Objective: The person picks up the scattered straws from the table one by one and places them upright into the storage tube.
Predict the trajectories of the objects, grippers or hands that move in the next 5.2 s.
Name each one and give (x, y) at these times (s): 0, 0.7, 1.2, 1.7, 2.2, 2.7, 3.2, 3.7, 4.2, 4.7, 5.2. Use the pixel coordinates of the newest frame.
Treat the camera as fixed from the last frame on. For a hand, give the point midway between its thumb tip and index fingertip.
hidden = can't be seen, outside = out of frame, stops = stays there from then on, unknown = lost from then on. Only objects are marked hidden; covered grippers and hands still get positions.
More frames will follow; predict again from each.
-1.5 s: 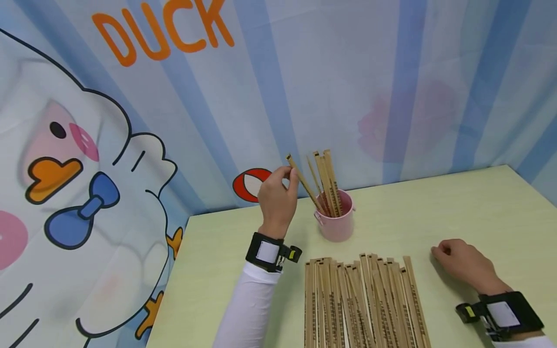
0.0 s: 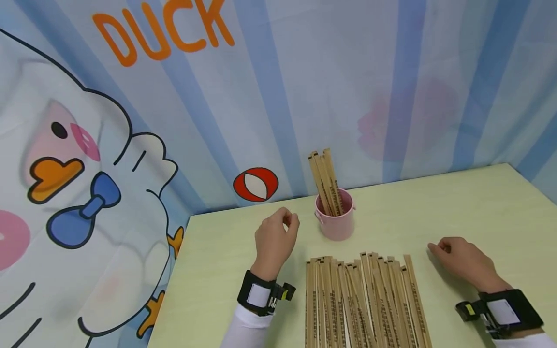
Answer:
paper-wrapped straw: (419, 303) (419, 303) (419, 303) (419, 303) (419, 303) (425, 296) (429, 241) (378, 159) (349, 170) (343, 186) (341, 187)
left hand: (293, 217) (280, 266) stops
right hand: (422, 247) (418, 252) (408, 260) (406, 272) (403, 274) (406, 265) (419, 211) (379, 146) (347, 156) (338, 177) (342, 179)

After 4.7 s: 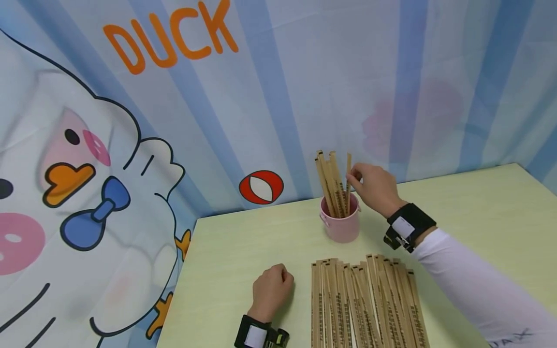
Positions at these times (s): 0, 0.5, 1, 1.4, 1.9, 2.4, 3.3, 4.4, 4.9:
paper-wrapped straw: (314, 310) (314, 310) (314, 310) (314, 310) (314, 310) (314, 310) (314, 311) (307, 251) (305, 172)
right hand: (343, 179) (346, 180) (383, 191) (413, 235) (419, 256) stops

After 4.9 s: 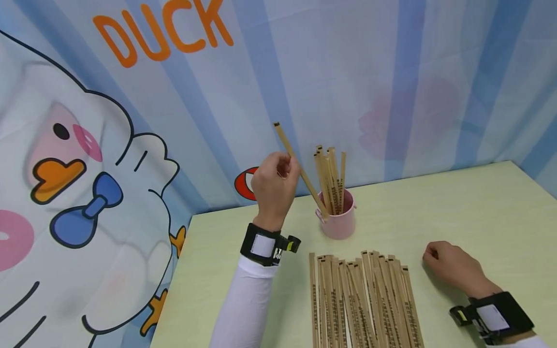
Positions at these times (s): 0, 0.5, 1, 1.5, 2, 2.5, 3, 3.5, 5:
paper-wrapped straw: (301, 169) (306, 173) (315, 187) (319, 188) hidden hidden hidden hidden hidden
paper-wrapped straw: (414, 312) (414, 312) (414, 312) (414, 312) (414, 312) (414, 312) (414, 312) (414, 312) (433, 279)
left hand: (291, 163) (297, 164) (309, 180) (312, 186) (303, 206) (284, 248) (285, 269) stops
right hand: (417, 254) (418, 254) (418, 254) (418, 254) (418, 254) (415, 253) (416, 254) (404, 271) (408, 231)

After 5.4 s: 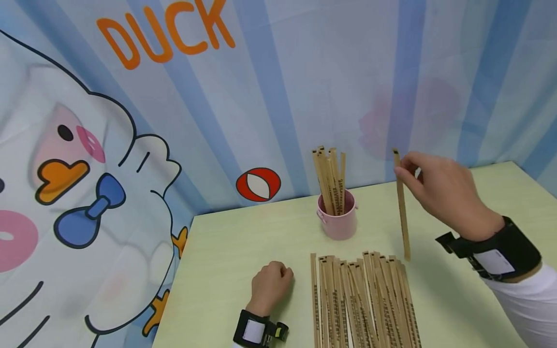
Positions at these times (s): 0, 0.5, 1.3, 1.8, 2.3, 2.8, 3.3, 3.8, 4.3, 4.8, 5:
paper-wrapped straw: (401, 204) (360, 158) (342, 184) stops
left hand: (286, 268) (286, 268) (285, 268) (286, 269) (285, 269) (286, 269) (287, 269) (287, 270) (303, 277) (310, 283) (309, 283)
right hand: (390, 176) (360, 140) (337, 167) (337, 176) (351, 180) (397, 212) (415, 251) (414, 255) stops

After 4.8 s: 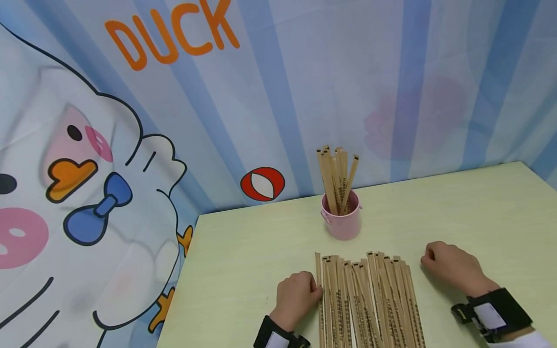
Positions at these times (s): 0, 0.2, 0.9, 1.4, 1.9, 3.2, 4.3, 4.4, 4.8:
paper-wrapped straw: (320, 301) (320, 301) (314, 291) (296, 218) (300, 163) (322, 189) hidden hidden hidden
left hand: (313, 283) (313, 282) (309, 267) (295, 208) (299, 161) (321, 193) (291, 244) (293, 249) (296, 256)

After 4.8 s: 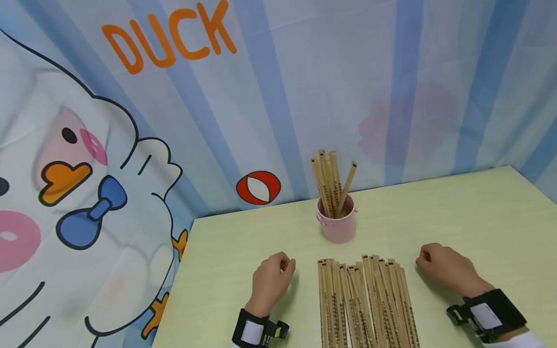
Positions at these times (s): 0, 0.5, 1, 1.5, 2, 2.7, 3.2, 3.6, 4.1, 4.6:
paper-wrapped straw: (410, 312) (410, 312) (410, 312) (410, 312) (417, 312) (417, 256) (373, 179) (351, 172) (344, 183) (342, 192)
right hand: (412, 257) (402, 264) (397, 277) (394, 279) (392, 276) (395, 216) (365, 160) (352, 154) (340, 167) (336, 181)

